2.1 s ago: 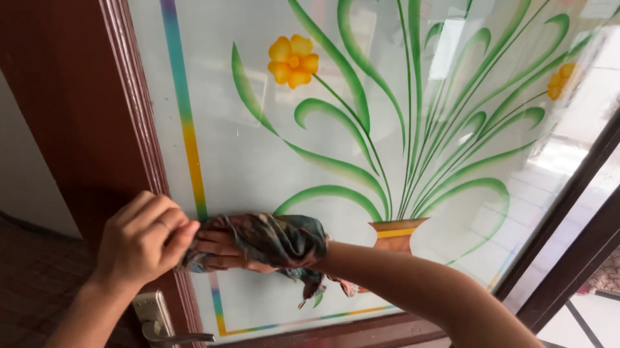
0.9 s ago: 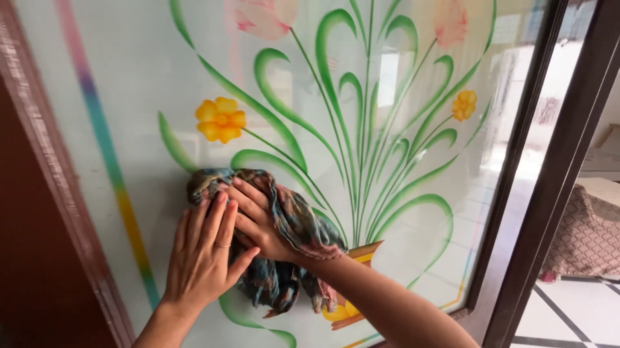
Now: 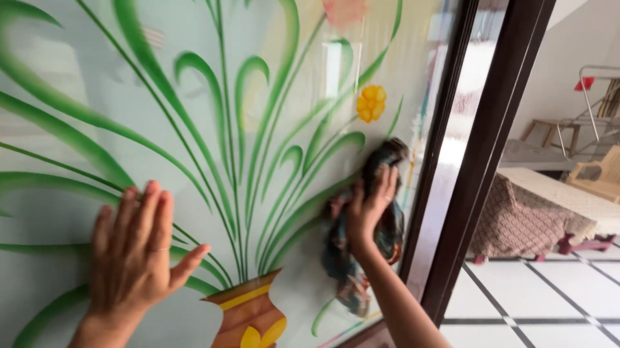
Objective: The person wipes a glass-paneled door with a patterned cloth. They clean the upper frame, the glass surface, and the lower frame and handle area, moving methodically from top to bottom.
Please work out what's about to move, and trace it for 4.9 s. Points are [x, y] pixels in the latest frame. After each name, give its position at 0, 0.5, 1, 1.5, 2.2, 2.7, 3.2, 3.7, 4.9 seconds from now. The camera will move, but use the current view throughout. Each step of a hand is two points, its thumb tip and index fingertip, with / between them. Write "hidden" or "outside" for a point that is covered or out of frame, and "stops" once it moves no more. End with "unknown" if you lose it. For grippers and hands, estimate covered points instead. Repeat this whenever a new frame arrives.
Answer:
patterned teal cloth: [363, 227] [237, 306] [325, 249] [389, 260] [295, 319] [375, 288] outside [339, 343] outside
left hand: [204, 246]/[164, 194] [174, 261]/[124, 198] [251, 306]/[220, 255] [281, 344]/[243, 309] [252, 334]/[225, 307] [252, 328]/[224, 303] [252, 344]/[227, 313] outside outside
right hand: [361, 183]/[385, 167] [209, 317]/[173, 309] [316, 226]/[317, 204] [390, 230]/[412, 220] [275, 329]/[268, 314] [369, 269]/[393, 257] outside [327, 339]/[341, 323] outside

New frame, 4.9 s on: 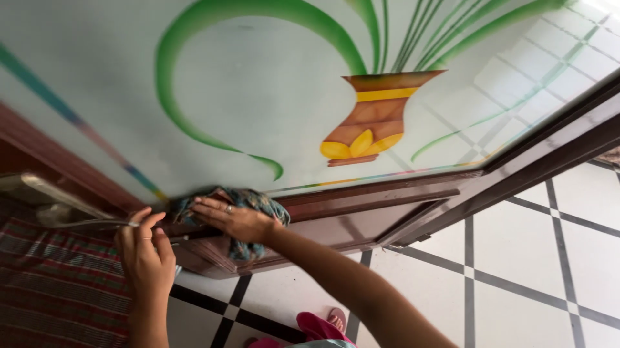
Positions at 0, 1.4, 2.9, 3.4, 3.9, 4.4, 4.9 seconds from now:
patterned teal cloth: [235, 215] [155, 138] hidden hidden hidden hidden outside
left hand: [160, 230]/[162, 217] [154, 193]/[148, 204] unknown
right hand: [221, 223]/[192, 213] [124, 147]/[71, 122] unknown

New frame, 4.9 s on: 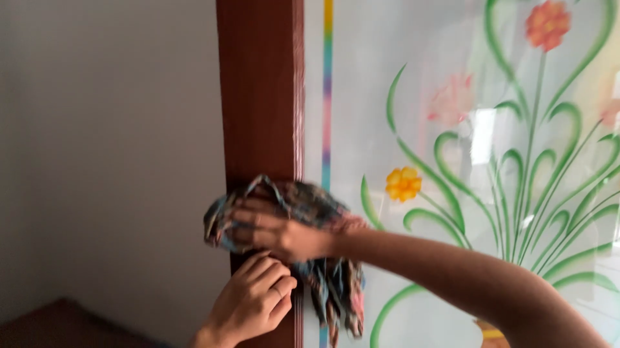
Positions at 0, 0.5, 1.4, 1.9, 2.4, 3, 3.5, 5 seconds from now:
patterned teal cloth: [295, 237] [301, 215] [309, 186] [304, 249] [325, 189] [293, 283] [296, 329] outside
left hand: [289, 288]/[288, 284] [291, 305]/[289, 306] [301, 345]/[294, 319] [296, 323]/[270, 285] [298, 328]/[278, 288] outside/[285, 314] outside outside

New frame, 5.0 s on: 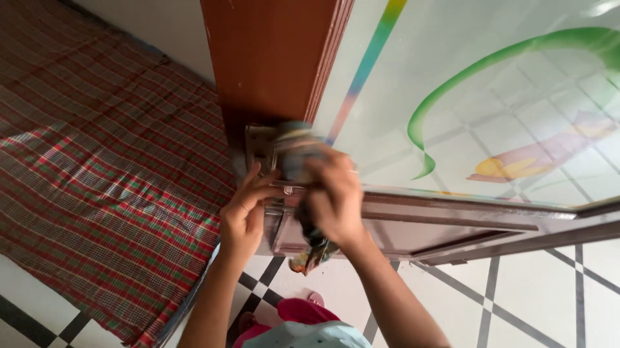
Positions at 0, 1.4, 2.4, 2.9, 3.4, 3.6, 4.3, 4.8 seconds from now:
patterned teal cloth: [305, 184] [319, 215] [272, 202] [298, 187] [305, 208] [323, 210] [312, 213] [317, 206]
left hand: [261, 196]/[276, 191] [253, 221]/[242, 185] [270, 223]/[254, 200] [280, 209]/[275, 195] [302, 233]/[299, 209] [324, 241]/[326, 212] [322, 256]/[309, 222] [319, 248]/[309, 213]
right hand: [320, 188]/[310, 163] [358, 202]/[373, 194] [252, 220]/[238, 199] [303, 193]/[301, 179] [323, 210]/[313, 193] [352, 220]/[350, 196] [320, 226]/[319, 209] [319, 229]/[316, 205]

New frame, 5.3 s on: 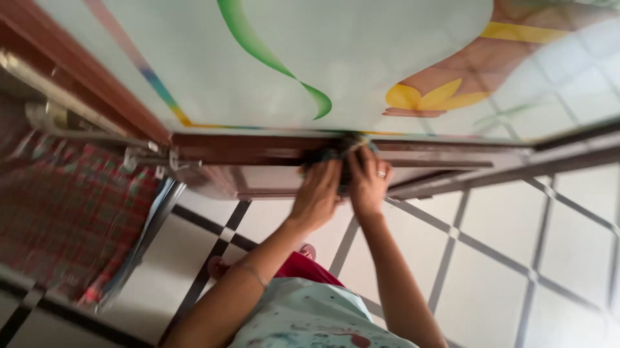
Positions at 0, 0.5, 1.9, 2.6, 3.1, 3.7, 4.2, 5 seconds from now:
patterned teal cloth: [339, 157] [411, 161] [430, 161] [503, 158] outside outside [497, 166] [376, 180]
left hand: [338, 197]/[335, 160] [393, 198]/[400, 165] [424, 199]/[426, 167] [504, 200]/[509, 160] [607, 168]/outside outside [477, 179]/[501, 167] [371, 208]/[358, 185]
right hand: [354, 172]/[353, 150] [421, 168]/[429, 153] [451, 173]/[452, 158] [525, 163]/[528, 152] outside outside [502, 173]/[517, 168] [376, 197]/[378, 175]

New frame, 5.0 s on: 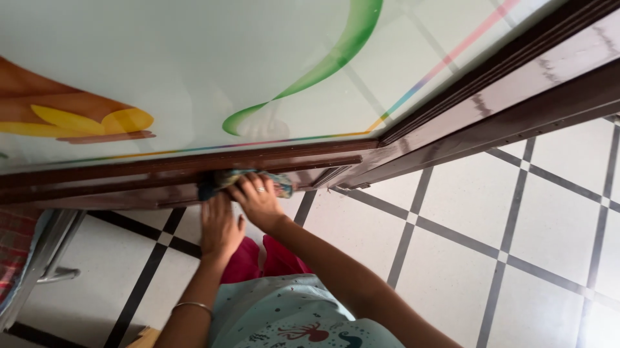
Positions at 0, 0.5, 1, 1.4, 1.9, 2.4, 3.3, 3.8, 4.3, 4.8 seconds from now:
patterned teal cloth: [242, 184] [281, 176] [380, 175] [418, 146] [333, 173] [260, 180] [72, 194] [54, 196] [188, 190] [86, 201]
left hand: [243, 215]/[223, 190] [281, 209]/[270, 184] [350, 192]/[369, 169] [378, 186]/[391, 159] [296, 198]/[302, 178] [237, 211]/[239, 186] [75, 229]/[59, 202] [92, 229]/[67, 209] [171, 222]/[178, 195] [119, 254]/[94, 223]
right hand: [241, 203]/[231, 180] [300, 194]/[288, 176] [398, 177]/[407, 164] [423, 147]/[443, 139] [311, 183]/[314, 169] [251, 194]/[242, 177] [70, 210]/[39, 193] [65, 209]/[38, 198] [193, 207]/[185, 187] [109, 221]/[77, 196]

